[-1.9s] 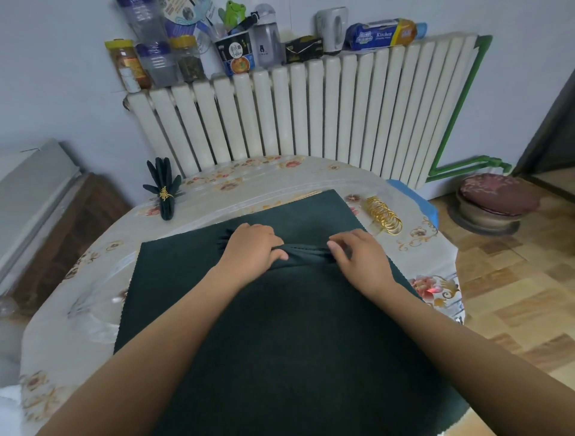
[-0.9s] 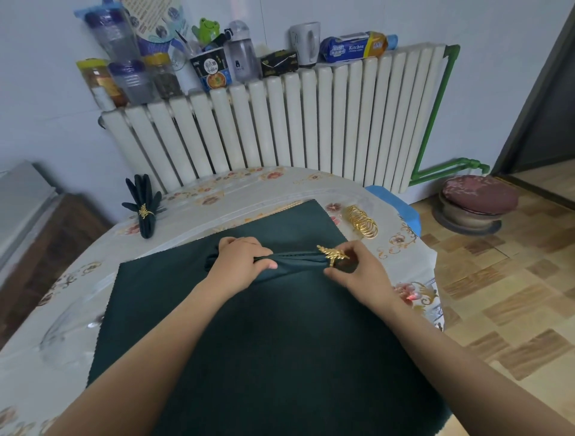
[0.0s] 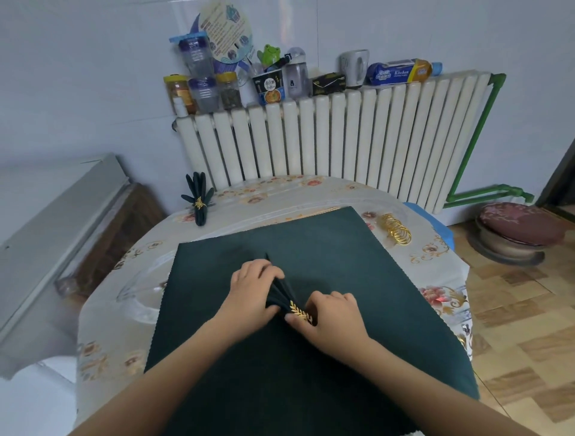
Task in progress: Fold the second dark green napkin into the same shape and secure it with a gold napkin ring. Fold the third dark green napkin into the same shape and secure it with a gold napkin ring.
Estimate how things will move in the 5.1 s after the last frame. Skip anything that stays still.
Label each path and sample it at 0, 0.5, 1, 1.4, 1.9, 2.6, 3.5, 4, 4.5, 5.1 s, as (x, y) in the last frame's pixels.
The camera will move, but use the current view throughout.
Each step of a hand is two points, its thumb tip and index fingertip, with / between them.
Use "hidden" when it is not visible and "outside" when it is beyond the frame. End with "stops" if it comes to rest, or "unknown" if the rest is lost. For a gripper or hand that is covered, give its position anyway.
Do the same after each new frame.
pleated dark green napkin: (287, 301) (288, 313) (278, 311) (255, 250) (230, 201) (227, 191) stops
gold leaf napkin ring: (301, 313) (292, 319) (279, 312) (257, 253) (231, 204) (229, 193) stops
dark green cloth napkin: (292, 301) (292, 301) (292, 301) (292, 301) (292, 301) (292, 301) (291, 308) (289, 312) stops
left hand: (280, 302)/(283, 273) (285, 306)/(281, 317) (267, 293)/(268, 303) (245, 241)/(249, 249) (223, 197)/(227, 202) (221, 190)/(223, 197) (262, 410)/(253, 346) (262, 404)/(250, 400) outside/(280, 432) outside
right hand: (284, 313)/(306, 309) (292, 298)/(294, 307) (282, 293)/(282, 300) (264, 239)/(264, 243) (237, 195)/(237, 199) (238, 191)/(239, 196) (305, 397)/(292, 337) (320, 389)/(334, 386) outside/(308, 419) (320, 428)/(327, 430)

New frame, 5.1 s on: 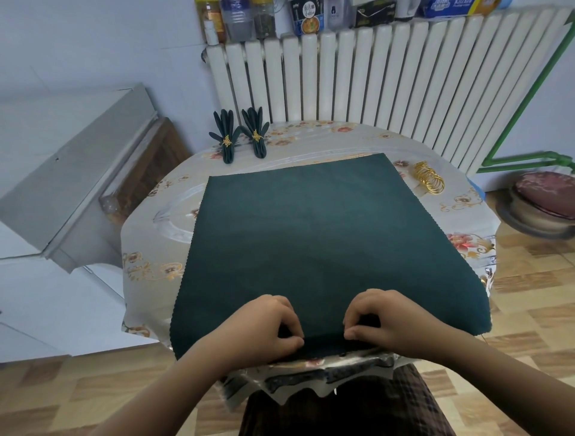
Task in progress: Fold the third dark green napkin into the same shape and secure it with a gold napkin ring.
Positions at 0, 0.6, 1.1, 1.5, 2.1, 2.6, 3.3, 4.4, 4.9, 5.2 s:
dark green cloth napkin: (314, 243) (316, 252) (313, 250) (310, 241) (316, 237) (312, 233) (309, 219) (310, 218) (309, 218) (312, 224)
left hand: (308, 337)/(305, 341) (261, 264)/(251, 275) (254, 215)/(250, 220) (249, 188)/(246, 190) (289, 200)/(288, 188) (318, 219)/(309, 199) (305, 235)/(300, 212) (249, 240)/(248, 220) (225, 205)/(235, 202) (227, 203)/(221, 188)
right hand: (340, 332)/(346, 335) (367, 260)/(380, 269) (338, 202)/(340, 204) (322, 178)/(323, 180) (319, 179)/(322, 180) (321, 178)/(321, 178) (322, 227)/(314, 211) (314, 233)/(319, 211) (282, 237)/(287, 214) (283, 244)/(292, 234)

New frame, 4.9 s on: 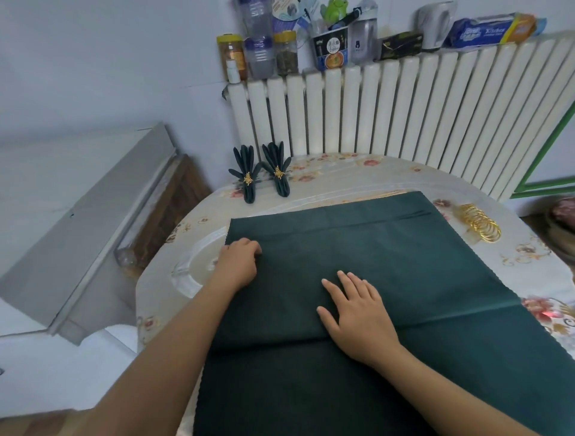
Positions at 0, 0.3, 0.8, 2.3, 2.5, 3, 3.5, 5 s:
dark green cloth napkin: (346, 270) (347, 274) (354, 271) (357, 277) (357, 278) (359, 278) (359, 278) (353, 277)
left hand: (252, 255)/(261, 250) (252, 250)/(245, 232) (291, 269)/(287, 258) (334, 331)/(324, 319) (331, 319)/(333, 323) (337, 321)/(339, 325) (315, 306)/(318, 307) (329, 254)/(322, 234)
right hand: (324, 306)/(323, 270) (321, 307)/(328, 291) (337, 285)/(331, 262) (341, 319)/(347, 311) (341, 319)/(348, 310) (348, 318)/(352, 304) (350, 312)/(348, 304) (357, 316)/(351, 319)

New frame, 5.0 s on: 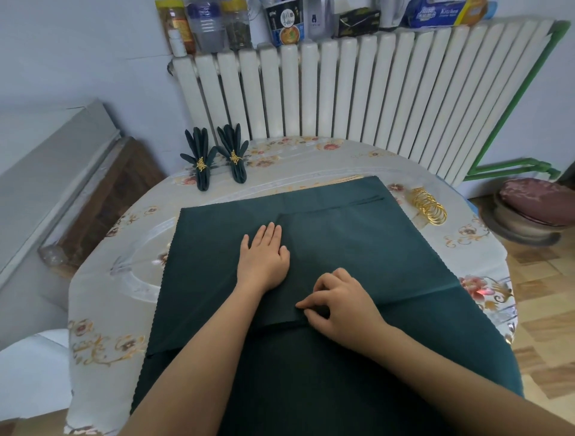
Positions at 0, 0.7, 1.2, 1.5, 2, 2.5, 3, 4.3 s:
left hand: (282, 243)/(276, 222) (282, 242)/(276, 220) (283, 242)/(279, 220) (282, 241)/(278, 220) (290, 245)/(289, 227) (293, 247)/(289, 226) (302, 252)/(295, 228) (304, 253)/(301, 232)
right hand: (304, 306)/(299, 309) (360, 214)/(363, 203) (367, 212)/(359, 194) (365, 211)/(367, 203) (334, 270)/(327, 262) (344, 304)/(341, 302) (324, 304)/(321, 288) (305, 322)/(300, 308)

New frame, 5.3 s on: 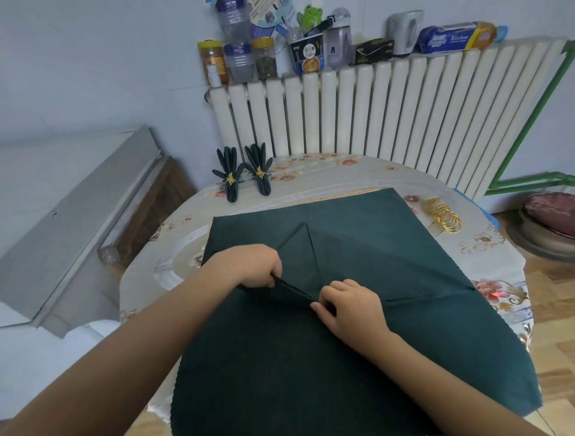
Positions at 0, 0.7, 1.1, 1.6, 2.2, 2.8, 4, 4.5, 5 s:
dark green cloth napkin: (328, 268) (332, 264) (333, 265) (333, 265) (335, 265) (337, 264) (316, 261) stops
left hand: (274, 279)/(274, 282) (290, 233)/(287, 229) (292, 231)/(294, 227) (306, 229)/(305, 233) (326, 306)/(331, 298) (354, 301)/(339, 299) (336, 282)/(338, 273) (322, 280)/(332, 276) (329, 285)/(339, 282)
right hand: (311, 306)/(328, 311) (321, 296)/(332, 305) (321, 296)/(334, 297) (321, 287)/(322, 300) (331, 309)/(341, 296) (374, 299)/(373, 296) (321, 233)/(324, 225) (328, 263)/(329, 264) (342, 316)/(343, 312)

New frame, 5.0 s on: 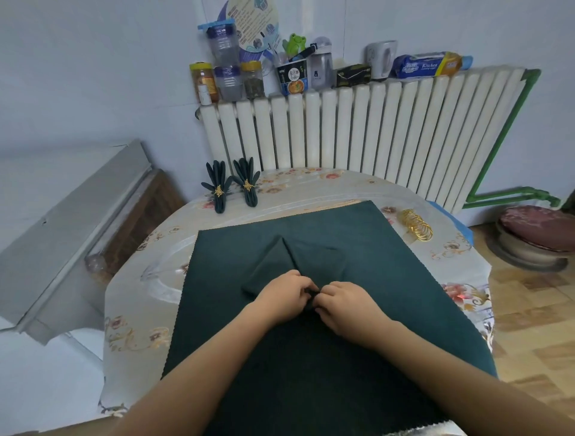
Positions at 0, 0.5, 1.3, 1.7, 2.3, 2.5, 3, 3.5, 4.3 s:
dark green cloth napkin: (296, 270) (304, 316) (303, 316) (305, 315) (303, 314) (305, 310) (306, 306) (307, 306) (310, 311)
left hand: (308, 291)/(318, 288) (342, 312)/(339, 300) (314, 312)/(305, 278) (298, 312)/(305, 307) (284, 332)/(293, 328) (300, 350)/(297, 340) (296, 310)/(285, 319) (286, 319)/(297, 306) (331, 298)/(343, 282)
right hand: (319, 319)/(321, 316) (349, 318)/(345, 306) (348, 314)/(339, 310) (350, 318)/(334, 312) (346, 341)/(339, 330) (342, 328)/(345, 329) (338, 311)/(341, 315) (342, 315)/(344, 317) (329, 305)/(336, 304)

